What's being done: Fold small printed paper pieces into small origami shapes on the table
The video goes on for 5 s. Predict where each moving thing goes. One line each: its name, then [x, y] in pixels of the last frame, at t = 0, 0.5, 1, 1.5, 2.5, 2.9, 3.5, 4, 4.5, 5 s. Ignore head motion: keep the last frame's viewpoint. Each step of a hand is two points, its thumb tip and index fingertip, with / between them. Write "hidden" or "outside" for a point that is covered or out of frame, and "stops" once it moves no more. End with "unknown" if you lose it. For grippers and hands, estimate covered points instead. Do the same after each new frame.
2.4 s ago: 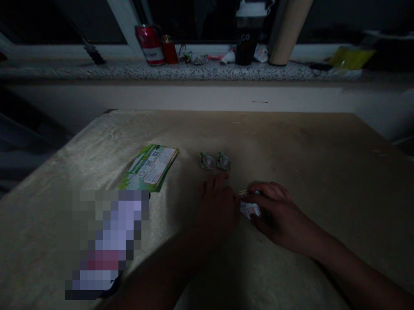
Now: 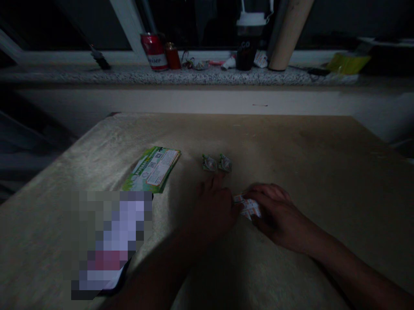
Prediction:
left hand: [240, 204]/[230, 204] [241, 204]/[230, 205] [243, 202]/[230, 205] [242, 203]/[230, 205] [242, 203]/[230, 204] [248, 212]/[231, 205] [233, 205]/[229, 204] [233, 204]/[233, 206] [242, 212]/[240, 210] [252, 221]/[239, 205]
right hand: [258, 217]/[243, 199] [258, 217]/[241, 200] [258, 215]/[241, 201] [249, 210]/[241, 204] [253, 214]/[242, 204] [253, 213]/[242, 204] [253, 214]/[242, 204] [253, 214]/[242, 205] [259, 209]/[241, 205] [258, 211]/[241, 205]

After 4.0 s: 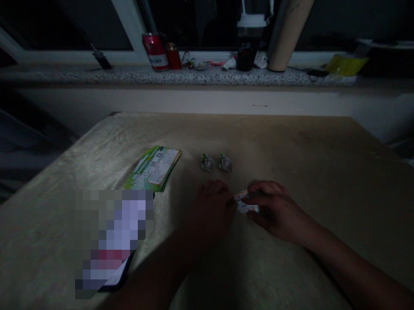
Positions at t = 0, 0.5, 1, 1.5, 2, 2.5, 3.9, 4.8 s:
folded printed paper with orange and yellow markings: [246, 204] [248, 205] [247, 204] [247, 204] [247, 204] [245, 203] [246, 201] [248, 192]
left hand: [234, 203]/[233, 205] [242, 211]/[240, 209] [251, 219]/[240, 204] [248, 216]/[238, 205] [247, 214]/[239, 204] [249, 216]/[238, 205] [233, 204]/[234, 192] [246, 202]/[244, 196]
right hand: [253, 213]/[242, 203] [259, 207]/[241, 203] [258, 209]/[242, 204] [259, 209]/[241, 202] [259, 210]/[242, 205] [257, 210]/[240, 201] [251, 211]/[246, 191] [254, 208]/[252, 205]

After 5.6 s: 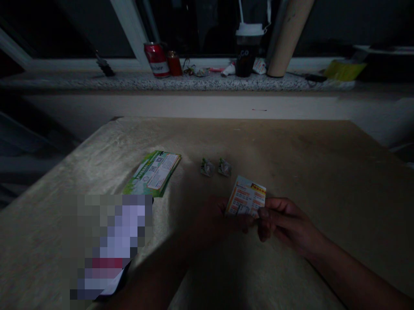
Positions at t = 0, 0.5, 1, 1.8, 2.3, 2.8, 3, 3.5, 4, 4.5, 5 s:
folded printed paper with orange and yellow markings: [246, 198] [251, 200] [252, 200] [256, 198] [263, 200] [259, 202] [255, 198] [255, 199] [257, 202] [252, 201] [251, 201]
left hand: [256, 221]/[252, 222] [258, 237]/[255, 224] [248, 240]/[240, 228] [257, 221]/[248, 227] [258, 228]/[251, 227] [251, 212]/[248, 209] [249, 210]/[244, 205] [248, 208]/[247, 205] [250, 217]/[245, 205] [253, 214]/[254, 206] [248, 210]/[246, 207]
right hand: [261, 211]/[255, 218] [266, 211]/[262, 218] [270, 208]/[265, 214] [263, 222]/[258, 224] [275, 226]/[262, 218] [264, 224]/[258, 220] [263, 214]/[257, 213] [263, 210]/[262, 213] [265, 213]/[261, 212] [264, 213]/[260, 214] [262, 211]/[261, 212]

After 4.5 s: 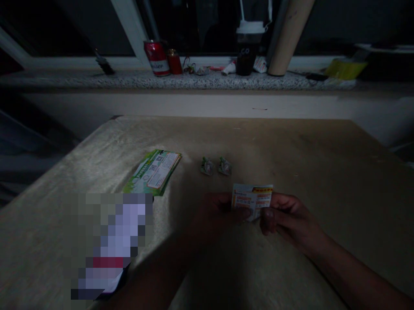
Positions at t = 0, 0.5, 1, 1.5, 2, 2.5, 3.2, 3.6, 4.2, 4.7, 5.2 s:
folded printed paper with orange and yellow markings: [252, 200] [251, 200] [261, 213] [253, 223] [252, 198] [258, 195] [255, 196] [252, 194] stops
left hand: [254, 213]/[255, 205] [249, 209]/[247, 206] [240, 217]/[246, 190] [258, 233]/[262, 217] [250, 210]/[248, 213] [250, 202]/[247, 207] [248, 203]/[241, 211] [246, 200]/[239, 209] [244, 198]/[236, 207] [245, 199]/[237, 209] [247, 199]/[238, 209]
right hand: [264, 212]/[261, 213] [263, 210]/[262, 211] [271, 211]/[274, 208] [267, 226]/[266, 221] [268, 212]/[270, 215] [269, 205]/[271, 213] [266, 204]/[269, 214] [269, 200]/[267, 211] [264, 200]/[263, 217] [264, 200]/[265, 218] [264, 201]/[265, 222]

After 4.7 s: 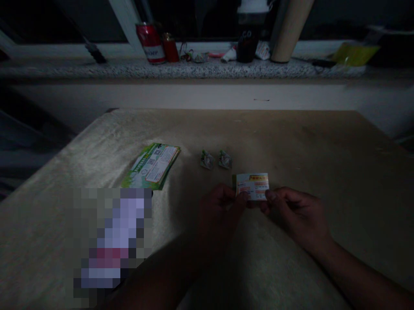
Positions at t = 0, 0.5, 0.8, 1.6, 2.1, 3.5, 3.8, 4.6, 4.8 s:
left hand: [246, 192]/[238, 202] [248, 193]/[239, 203] [251, 193]/[238, 202] [262, 206]/[235, 174] [257, 203]/[236, 178] [255, 201]/[254, 208] [260, 206]/[258, 208] stops
right hand: [266, 193]/[267, 212] [266, 194]/[266, 215] [267, 193]/[269, 217] [262, 201]/[268, 221] [265, 199]/[271, 219] [264, 202]/[266, 216] stops

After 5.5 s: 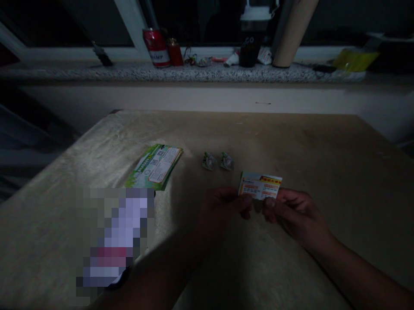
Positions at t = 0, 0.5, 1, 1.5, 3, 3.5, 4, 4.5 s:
folded printed paper with orange and yellow markings: [259, 187] [263, 208] [264, 210] [266, 211] [269, 205] [268, 203] [267, 204] [264, 205]
left hand: [253, 197]/[251, 208] [257, 210]/[252, 211] [258, 205]/[252, 212] [258, 205]/[253, 214] [267, 211]/[261, 216] [262, 207]/[257, 207] [258, 204]/[256, 207] [258, 203]/[254, 206]
right hand: [267, 201]/[264, 207] [266, 201]/[266, 196] [266, 203]/[267, 205] [266, 203]/[269, 205] [272, 193]/[272, 197] [272, 193]/[273, 196] [271, 194]/[272, 198] [268, 195]/[270, 199]

